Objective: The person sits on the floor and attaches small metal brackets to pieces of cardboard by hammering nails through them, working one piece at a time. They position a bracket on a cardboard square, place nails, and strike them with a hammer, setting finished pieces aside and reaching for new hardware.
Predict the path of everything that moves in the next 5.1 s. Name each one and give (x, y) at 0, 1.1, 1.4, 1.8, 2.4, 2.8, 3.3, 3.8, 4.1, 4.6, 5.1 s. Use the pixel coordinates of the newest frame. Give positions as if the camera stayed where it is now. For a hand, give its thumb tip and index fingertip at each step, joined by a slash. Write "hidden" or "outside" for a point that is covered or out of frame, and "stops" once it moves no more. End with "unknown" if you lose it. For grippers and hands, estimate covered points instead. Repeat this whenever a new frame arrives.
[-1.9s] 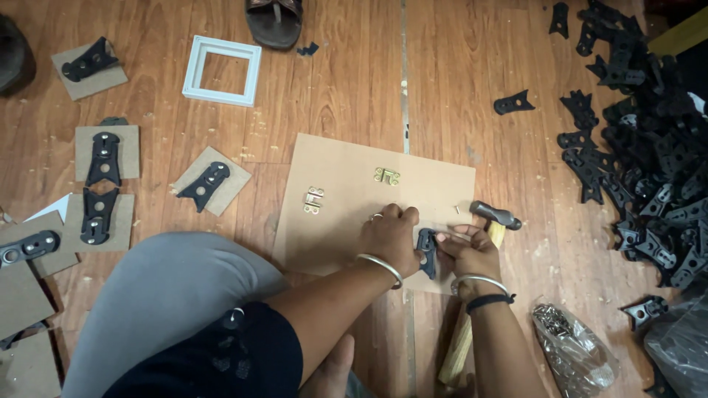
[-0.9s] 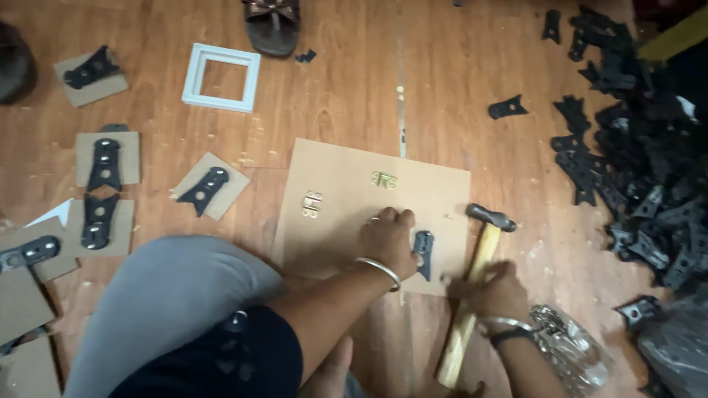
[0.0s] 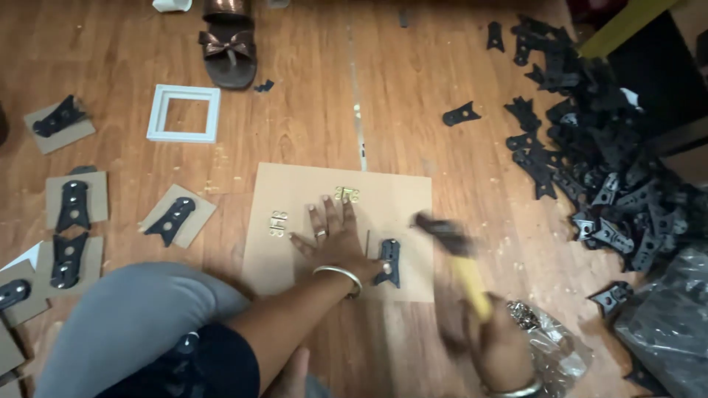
wooden-handled hammer: (467, 274) (466, 281) (454, 241) (443, 258) (443, 258) (443, 258) (443, 258) (456, 255) (470, 268) (500, 285) (521, 296)
small cardboard square: (398, 261) (402, 264) (400, 259) (394, 262) (392, 258) (391, 249) (390, 247) (398, 258) stops
small metal nail: (375, 215) (375, 215) (375, 215) (378, 213) (395, 240) (388, 252) stops
left hand: (388, 268)/(343, 196) (380, 264)/(342, 198) (384, 266)/(346, 199) (375, 275)/(341, 199) (374, 280)/(341, 200) (372, 281)/(342, 202) (371, 277)/(341, 200) (378, 283)/(343, 202) (380, 284)/(344, 201) (380, 286)/(344, 200) (383, 281)/(348, 194)
right hand: (472, 309)/(489, 296) (463, 294)/(486, 286) (455, 278)/(471, 270) (396, 216)/(407, 211) (415, 239)/(432, 234) (404, 251)/(427, 247) (396, 250)/(416, 245) (440, 256)/(459, 254) (465, 293)/(470, 291) (500, 338)/(514, 314) (481, 320)/(491, 307)

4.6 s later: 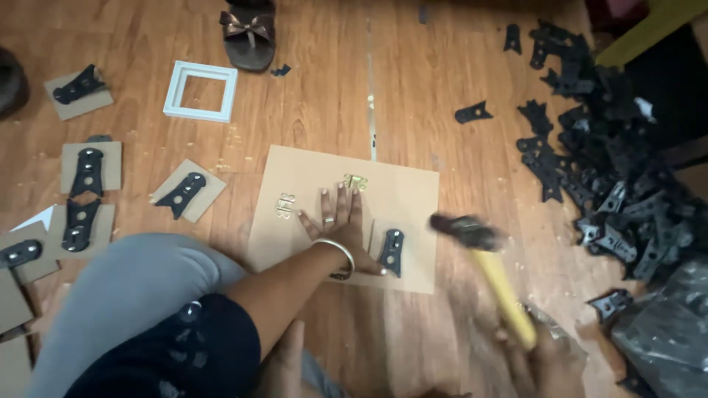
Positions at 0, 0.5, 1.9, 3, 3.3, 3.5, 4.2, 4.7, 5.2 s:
wooden-handled hammer: (497, 282) (516, 294) (524, 260) (478, 275) (480, 273) (474, 269) (468, 267) (404, 254) (396, 247)
black notched bracket: (392, 251) (392, 251) (392, 251) (405, 239) (392, 239) (383, 239) (353, 240) hidden hidden
small cardboard square: (400, 251) (398, 250) (406, 243) (416, 238) (401, 237) (391, 236) (357, 233) (352, 211) (348, 211)
left hand: (378, 278)/(349, 191) (381, 273)/(353, 185) (381, 275)/(355, 187) (428, 267)/(392, 208) (428, 263)/(396, 214) (427, 263)/(393, 215) (368, 219)/(363, 191) (356, 246)/(336, 204) (354, 241)/(339, 199)
right hand: (492, 337)/(508, 314) (475, 318)/(486, 306) (496, 308)/(514, 294) (441, 295)/(458, 319) (442, 293)/(459, 316) (435, 284)/(457, 313) (443, 280)/(459, 301) (428, 295)/(434, 288) (419, 293)/(432, 281)

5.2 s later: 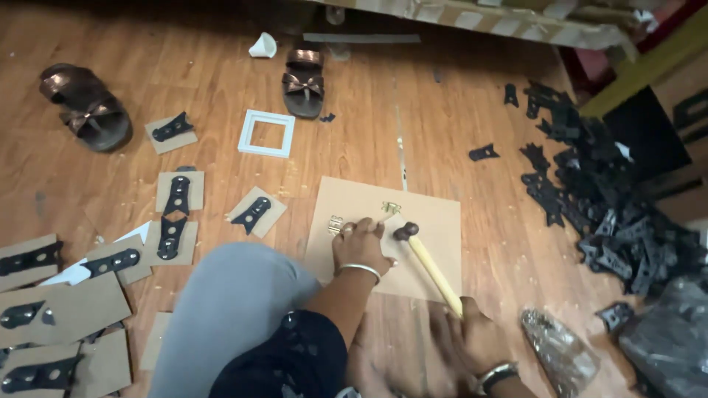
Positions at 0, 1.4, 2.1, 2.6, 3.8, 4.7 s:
wooden-handled hammer: (433, 270) (483, 291) (481, 312) stops
black notched bracket: (483, 153) (483, 153) (483, 153) (483, 153) (483, 153) (456, 270)
small cardboard square: hidden hidden outside outside (441, 261) (440, 273)
small cardboard square: hidden hidden hidden outside (532, 288) (538, 282)
left hand: (397, 263)/(382, 227) (397, 264)/(382, 238) (349, 272)/(343, 260) unknown
right hand: (455, 312)/(465, 302) (472, 317)/(487, 323) outside outside (541, 290)/(560, 284) (463, 254)/(465, 255)

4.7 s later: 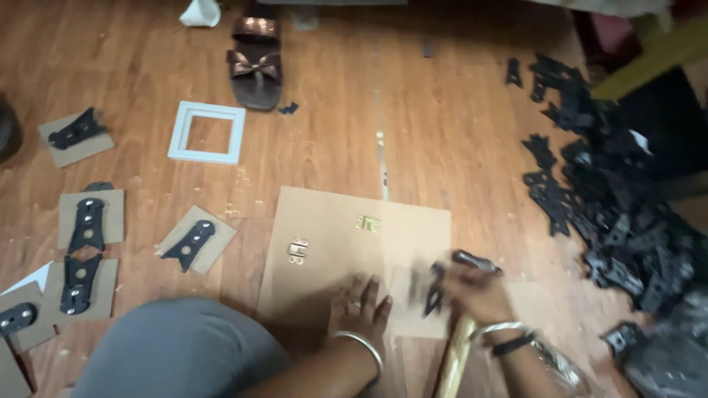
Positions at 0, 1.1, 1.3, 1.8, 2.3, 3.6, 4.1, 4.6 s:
black notched bracket: (435, 290) (411, 304) stops
left hand: (381, 333)/(386, 297) (393, 315)/(408, 271) (397, 320)/(408, 271) (405, 312)/(408, 272) (407, 313)/(408, 272) (403, 292)/(407, 275) (411, 306)/(406, 275) (413, 308)/(406, 274)
right hand: (442, 279)/(445, 278) (428, 298)/(430, 296) (424, 298)/(430, 295) (433, 301)/(432, 293) (426, 307)/(431, 308) stops

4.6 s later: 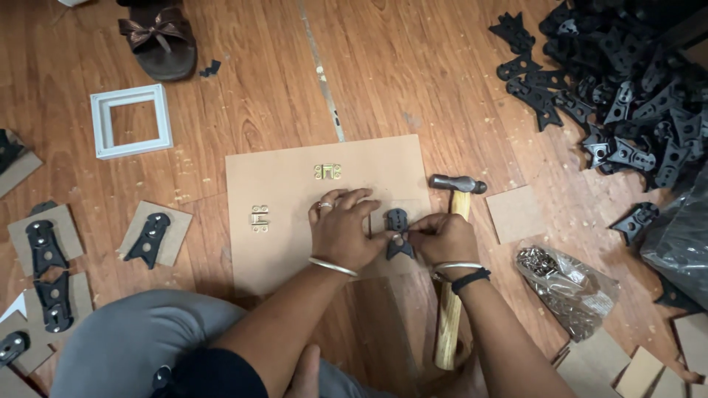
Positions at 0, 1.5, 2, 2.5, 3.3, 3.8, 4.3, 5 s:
small metal nail: hidden hidden hidden (526, 244) (418, 256) (433, 241) (418, 239) (413, 241)
left hand: (389, 240)/(376, 206) (405, 249)/(344, 181) stops
right hand: (411, 235)/(414, 233) (573, 265)/(568, 257) (534, 265)/(566, 268) (522, 248)/(531, 242) (425, 259)/(425, 255) (434, 249)/(433, 246) (421, 244)/(421, 241) (414, 241)/(418, 242)

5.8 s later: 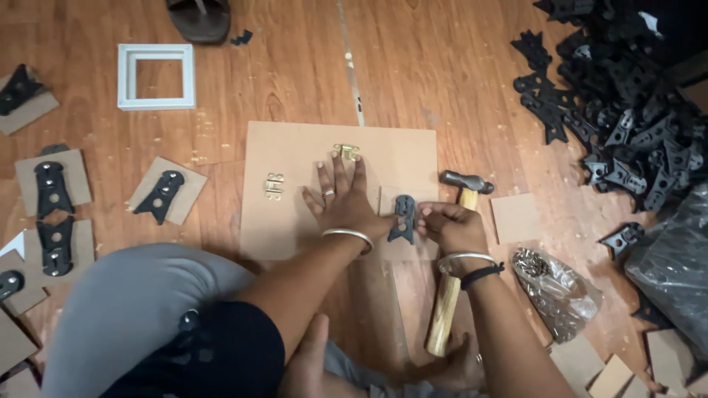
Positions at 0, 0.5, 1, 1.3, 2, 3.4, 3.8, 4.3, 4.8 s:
wooden-handled hammer: (455, 260) (455, 260) (455, 260) (455, 260) (455, 260) (470, 230) (447, 230) (453, 210) (451, 224)
small metal nail: (423, 211) (409, 195) (407, 195) (407, 194) (406, 193) (398, 201) stops
left hand: (400, 223)/(356, 157) (395, 222)/(354, 156) (397, 222)/(354, 156) (398, 220)/(353, 155) (394, 219)/(354, 154) (395, 226)/(349, 158) (394, 220)/(349, 158) (395, 220)/(353, 159) (387, 218)/(347, 157)
right hand: (425, 211)/(420, 208) (413, 195)/(411, 194) (409, 193)/(409, 194) (408, 193)/(410, 193) (408, 194)/(408, 190) (473, 261)/(484, 256) (461, 252)/(473, 250) (465, 248)/(476, 243) (451, 234)/(449, 243)

